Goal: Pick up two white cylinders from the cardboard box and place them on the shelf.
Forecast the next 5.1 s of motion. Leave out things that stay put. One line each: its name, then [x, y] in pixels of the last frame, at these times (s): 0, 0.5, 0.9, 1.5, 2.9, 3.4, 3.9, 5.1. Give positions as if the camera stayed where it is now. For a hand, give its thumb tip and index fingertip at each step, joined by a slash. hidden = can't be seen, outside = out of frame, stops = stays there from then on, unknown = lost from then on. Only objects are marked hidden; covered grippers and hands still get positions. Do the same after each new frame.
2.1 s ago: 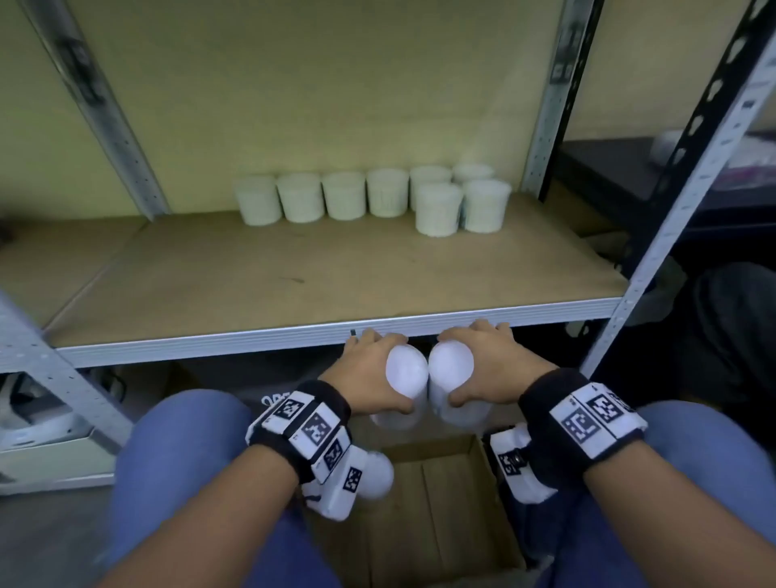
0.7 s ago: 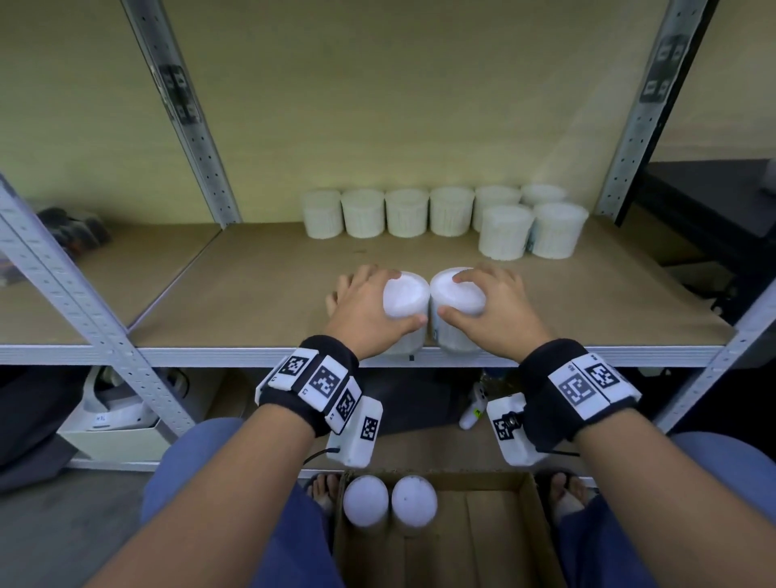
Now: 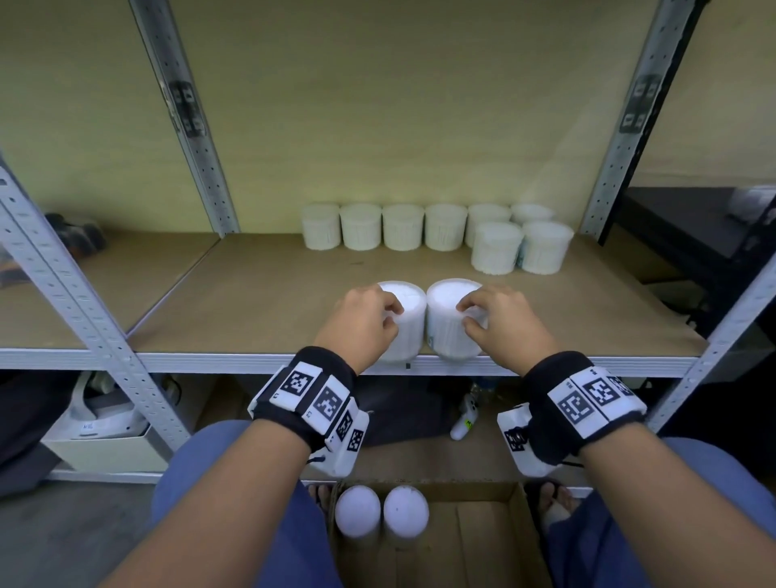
white cylinder tub: [403, 320] [401, 298] [404, 273] [408, 251] [403, 245] stops
white cylinder tub: [453, 318] [448, 296] [446, 273] [443, 251] [449, 247] stops
white cylinder tub: [358, 514] [358, 514] [358, 514] [358, 514] [358, 514] [358, 514] [371, 505] [370, 486]
white cylinder tub: [405, 514] [405, 514] [405, 514] [405, 514] [405, 514] [405, 514] [401, 509] [410, 489]
left hand: [386, 313]/[401, 307] [387, 290]/[400, 286] [393, 259]/[403, 256] [397, 237]/[406, 234] [360, 365]/[359, 342] [342, 462]/[342, 438] [365, 486]/[365, 463] [367, 510]/[369, 452]
right hand: [468, 314]/[458, 306] [460, 294]/[453, 286] [455, 267]/[450, 262] [453, 242]/[449, 240] [396, 357]/[393, 339] [380, 464]/[379, 449] [390, 521]/[397, 477] [402, 510]/[401, 466]

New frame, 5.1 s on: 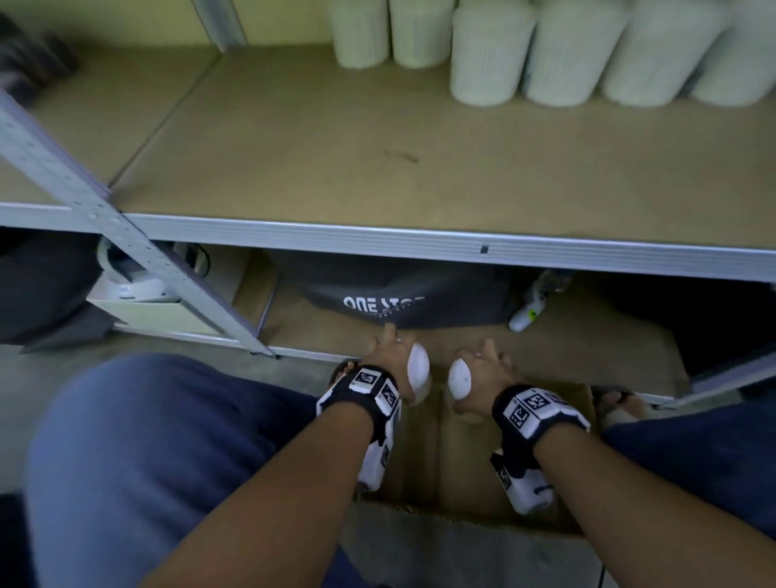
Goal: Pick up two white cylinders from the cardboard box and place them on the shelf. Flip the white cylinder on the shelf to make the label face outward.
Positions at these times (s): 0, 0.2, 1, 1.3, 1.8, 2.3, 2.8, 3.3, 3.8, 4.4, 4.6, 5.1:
white cylinder tub: [416, 370] [421, 343] [409, 221] [413, 176] [411, 178] [414, 171] [401, 157] [365, 111] [349, 71] [353, 56] [354, 55] [334, 51]
white cylinder tub: [462, 382] [460, 360] [508, 243] [507, 185] [501, 180] [508, 171] [483, 156] [435, 108] [408, 72] [411, 64] [411, 62] [399, 57]
left hand: [414, 404]/[418, 342] [416, 387]/[423, 316] [420, 250]/[427, 127] [433, 190]/[422, 78] [434, 184]/[414, 91] [411, 161]/[415, 135] [380, 141]/[398, 121] [342, 88]/[358, 77] [327, 50]/[339, 41] [333, 36]/[345, 27] [341, 30]/[346, 20] outside
right hand: [453, 407]/[454, 359] [452, 398]/[451, 340] [483, 274]/[476, 172] [482, 197]/[482, 113] [470, 171]/[486, 99] [533, 165]/[525, 142] [496, 142]/[493, 123] [436, 89]/[437, 72] [405, 38]/[406, 27] [410, 29]/[408, 20] [410, 28]/[408, 5] outside

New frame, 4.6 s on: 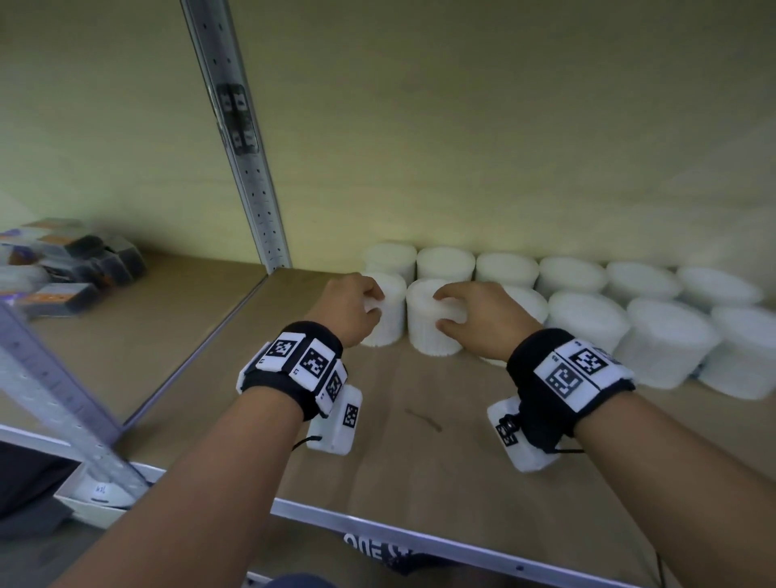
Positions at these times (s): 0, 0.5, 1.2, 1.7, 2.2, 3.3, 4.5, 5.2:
white cylinder tub: [384, 309] [367, 306] stops
white cylinder tub: [666, 343] [666, 343] [681, 348] stops
white cylinder tub: [743, 352] [743, 352] [729, 354] stops
left hand: [377, 306]/[381, 295] [558, 289]/[547, 268] [708, 329]/[670, 304] stops
right hand: [437, 318]/[435, 294] [637, 300]/[629, 283] [748, 332]/[764, 315] [746, 336]/[759, 318] [754, 341]/[757, 318] [758, 324]/[759, 305] [750, 336]/[753, 315] [744, 329]/[761, 311]

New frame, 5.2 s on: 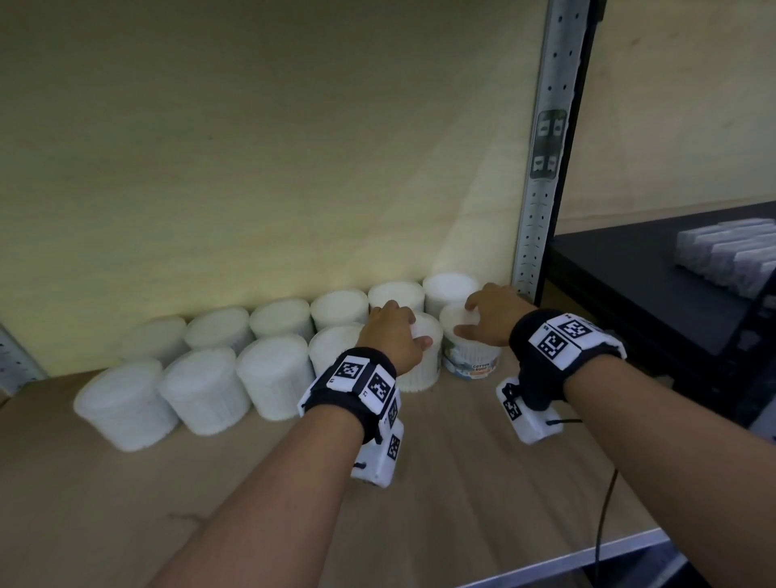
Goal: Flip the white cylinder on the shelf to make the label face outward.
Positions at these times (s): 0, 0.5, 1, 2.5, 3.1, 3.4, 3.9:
white cylinder tub: [420, 355] [419, 356] [417, 356] [418, 358] [417, 357] [418, 356] [429, 390]
white cylinder tub: [469, 343] [470, 342] [470, 341] [471, 342] [470, 341] [471, 344] [491, 379]
left hand: [428, 334]/[410, 316] [428, 334]/[412, 315] [418, 333]/[420, 310] [418, 337]/[422, 309] [428, 336]/[416, 312] [429, 337]/[415, 314] [446, 374]/[429, 345]
right hand: [453, 325]/[470, 304] [460, 329]/[464, 302] [460, 327]/[465, 301] [460, 328]/[465, 302] [461, 329]/[466, 303] [460, 331]/[467, 305] [479, 365]/[486, 332]

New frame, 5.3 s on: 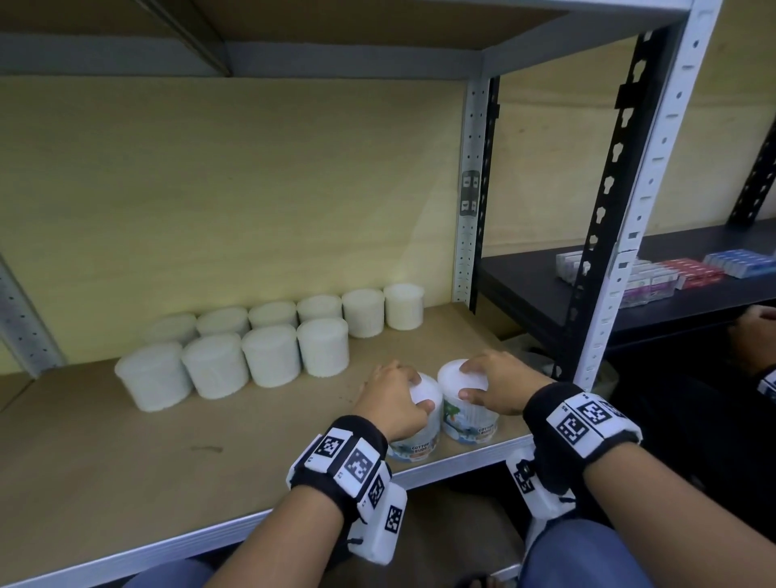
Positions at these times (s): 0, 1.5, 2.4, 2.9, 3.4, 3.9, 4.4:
white cylinder tub: [415, 421] [376, 415] stops
left hand: [432, 397]/[419, 375] [281, 340]/[272, 326] stops
right hand: [456, 390]/[460, 363] [301, 336]/[324, 319] [320, 333]/[315, 318] [304, 334]/[326, 319] [317, 329]/[315, 318] [304, 331]/[324, 318] [313, 328]/[325, 315]

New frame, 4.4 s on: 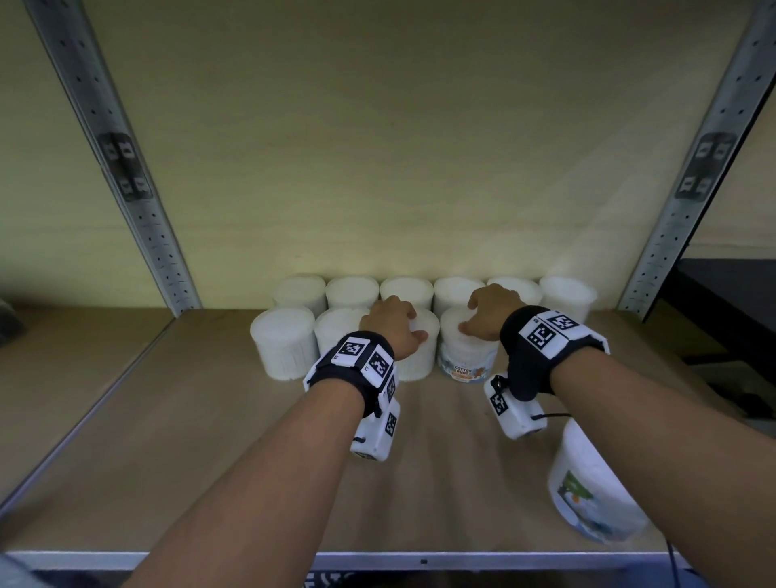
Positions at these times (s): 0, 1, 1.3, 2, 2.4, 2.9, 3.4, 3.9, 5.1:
white cylinder tub: [416, 348] [417, 348] [413, 350] [417, 349] [418, 348] [417, 349] [419, 349] [415, 349] [405, 446]
white cylinder tub: [467, 346] [466, 346] [466, 346] [467, 347] [467, 346] [466, 347] [467, 346] [467, 346] [480, 444]
left hand: [425, 331]/[410, 312] [423, 332]/[412, 312] [396, 333]/[424, 316] [415, 333]/[421, 309] [426, 319]/[412, 306] [422, 330]/[415, 307] [431, 323]/[408, 309] [422, 331]/[417, 308] [421, 426]/[417, 389]
right hand: [463, 322]/[475, 307] [459, 330]/[470, 310] [459, 330]/[471, 310] [458, 331]/[470, 310] [457, 330]/[470, 310] [457, 331]/[470, 309] [458, 330]/[469, 308] [458, 331]/[470, 308] [473, 423]/[478, 382]

